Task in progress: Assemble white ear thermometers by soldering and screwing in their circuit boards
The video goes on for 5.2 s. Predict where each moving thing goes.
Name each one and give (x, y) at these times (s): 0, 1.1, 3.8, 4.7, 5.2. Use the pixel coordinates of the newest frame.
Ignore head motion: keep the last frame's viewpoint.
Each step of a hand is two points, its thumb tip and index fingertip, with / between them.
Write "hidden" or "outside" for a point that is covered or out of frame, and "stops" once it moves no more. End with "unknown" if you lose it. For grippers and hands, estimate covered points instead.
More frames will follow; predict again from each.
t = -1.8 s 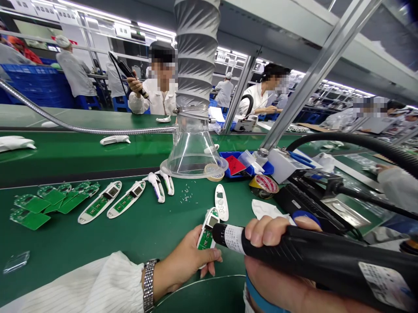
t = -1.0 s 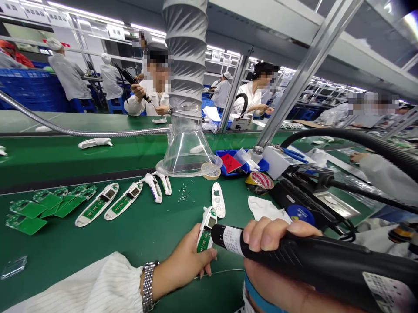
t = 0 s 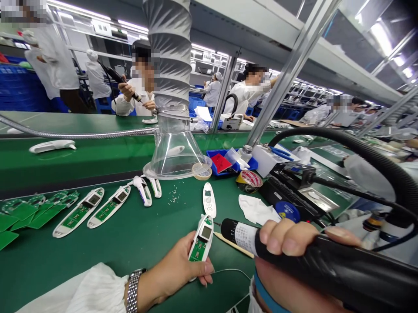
white thermometer housing: (201, 241) (202, 243) (199, 242) (190, 206) (207, 155)
green circuit board with display: (201, 243) (202, 246) (199, 242) (190, 204) (207, 154)
black electric screwdriver: hidden (331, 274) (328, 279) (370, 265) (388, 258)
left hand: (220, 266)/(210, 243) (218, 268)/(211, 245) (218, 261)/(208, 242) (205, 215)/(198, 208) (211, 159)/(208, 158)

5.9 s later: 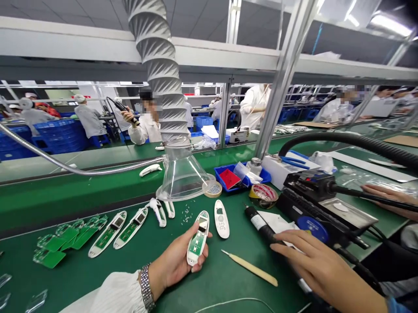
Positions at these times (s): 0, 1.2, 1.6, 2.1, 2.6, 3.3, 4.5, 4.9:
white thermometer housing: (198, 237) (181, 239) (180, 238) (180, 239) (181, 237) (183, 238) (183, 240) (182, 236)
green circuit board with display: (198, 238) (181, 240) (180, 238) (182, 239) (182, 237) (183, 239) (183, 240) (183, 236)
wooden-handled pick tool: (251, 268) (202, 267) (196, 265) (196, 265) (195, 262) (195, 260) (201, 277) (198, 269)
left hand: (201, 221)/(211, 234) (174, 227)/(188, 230) (176, 228)/(189, 232) (176, 227)/(189, 232) (177, 230)/(191, 233) (178, 227)/(192, 228) stops
right hand: (281, 259)/(265, 251) (199, 272)/(193, 257) (194, 274)/(186, 249) (194, 271)/(186, 245) (191, 264)/(187, 239) (191, 263)/(190, 241) (191, 278)/(194, 264) (192, 271)/(189, 265)

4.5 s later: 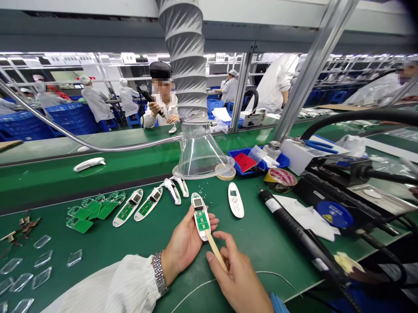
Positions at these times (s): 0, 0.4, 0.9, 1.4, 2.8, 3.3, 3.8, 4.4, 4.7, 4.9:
wooden-handled pick tool: (216, 250) (213, 243) (209, 233) (208, 236) (216, 253) (210, 256) (210, 259) stops
black soldering iron: (389, 177) (389, 177) (389, 177) (389, 177) (389, 177) hidden hidden (248, 255) stops
left hand: (195, 204)/(208, 207) (195, 204)/(208, 207) (193, 201)/(208, 202) (197, 203)/(211, 206) (202, 207)/(213, 213) (201, 206)/(214, 215) (203, 209)/(212, 216) (204, 210)/(212, 220) stops
right hand: (210, 249)/(211, 238) (211, 244)/(207, 238) (210, 235)/(209, 250) (210, 233)/(208, 253) unknown

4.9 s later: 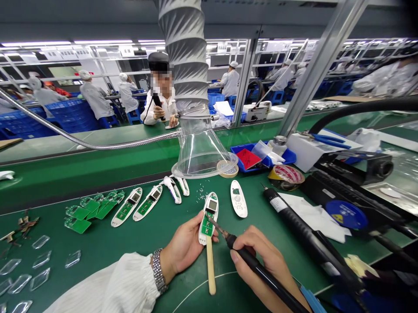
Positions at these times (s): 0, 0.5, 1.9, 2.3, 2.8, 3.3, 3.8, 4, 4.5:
wooden-handled pick tool: (211, 263) (213, 263) (213, 262) (212, 262) (220, 253) (233, 267) (227, 246) (226, 241) (232, 251)
black soldering iron: (254, 263) (250, 268) (251, 270) (262, 270) outside outside outside stops
left hand: (205, 210)/(213, 221) (204, 210)/(213, 219) (204, 209)/(214, 218) (203, 211)/(214, 216) (208, 219)/(205, 212) (210, 214)/(217, 213) (207, 212)/(214, 211) (204, 209)/(212, 206) (205, 209)/(214, 209)
right hand: (236, 249)/(235, 254) (233, 251)/(234, 260) (234, 250)/(235, 259) (246, 253)/(248, 261) outside outside (221, 247)/(222, 261) (222, 240)/(223, 252) (227, 235)/(223, 249)

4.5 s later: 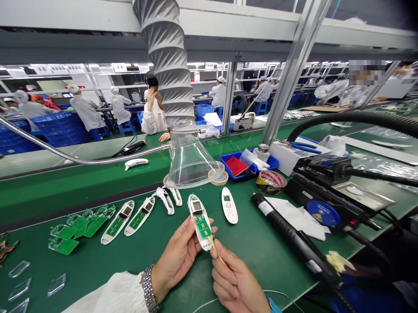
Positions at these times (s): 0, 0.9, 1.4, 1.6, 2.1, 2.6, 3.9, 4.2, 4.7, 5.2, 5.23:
white thermometer housing: (201, 223) (200, 222) (203, 226) (200, 224) (202, 230) (206, 232) (211, 236) (212, 241) (212, 246) stops
green circuit board with display: (201, 222) (202, 222) (204, 225) (202, 224) (209, 231) (212, 236) (232, 266) (229, 268) (222, 273) (221, 276) (221, 276)
wooden-handled pick tool: (218, 254) (215, 246) (221, 233) (232, 232) (278, 233) stops
left hand: (196, 218)/(205, 217) (198, 219)/(204, 213) (198, 221)/(205, 215) (198, 220)/(203, 215) (206, 228)/(207, 217) (214, 237)/(213, 217) (216, 245)/(215, 225) (218, 251)/(218, 232) (212, 255)/(220, 234) stops
right hand: (216, 241)/(214, 256) (212, 247)/(212, 266) (222, 242)/(223, 256) (232, 238)/(228, 245) (240, 226)/(239, 212) (212, 221)/(214, 215) (234, 247)/(235, 242) (235, 256)/(236, 244) (229, 249)/(226, 245) stops

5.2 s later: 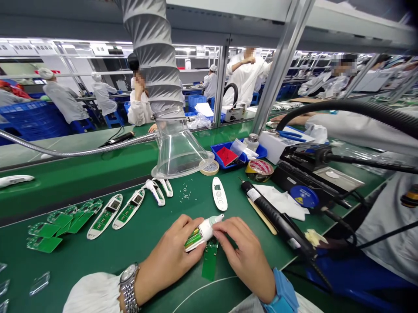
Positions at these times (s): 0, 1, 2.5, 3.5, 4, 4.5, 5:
white thermometer housing: (202, 233) (203, 234) (202, 228) (189, 225) stops
green circuit board with display: (210, 259) (209, 259) (211, 253) (193, 256) stops
black electric screwdriver: (278, 220) (278, 220) (278, 220) (304, 190) (233, 175) (222, 173) (208, 172)
left hand: (201, 241)/(208, 222) (204, 242)/(211, 225) (206, 234)/(209, 225) (194, 210)/(195, 223) (192, 211)/(194, 226) stops
right hand: (218, 232)/(213, 231) (222, 228)/(220, 234) (245, 217)/(243, 211) (368, 184)/(350, 141) (272, 173)/(228, 156) (248, 177)/(214, 163) (233, 178)/(201, 174)

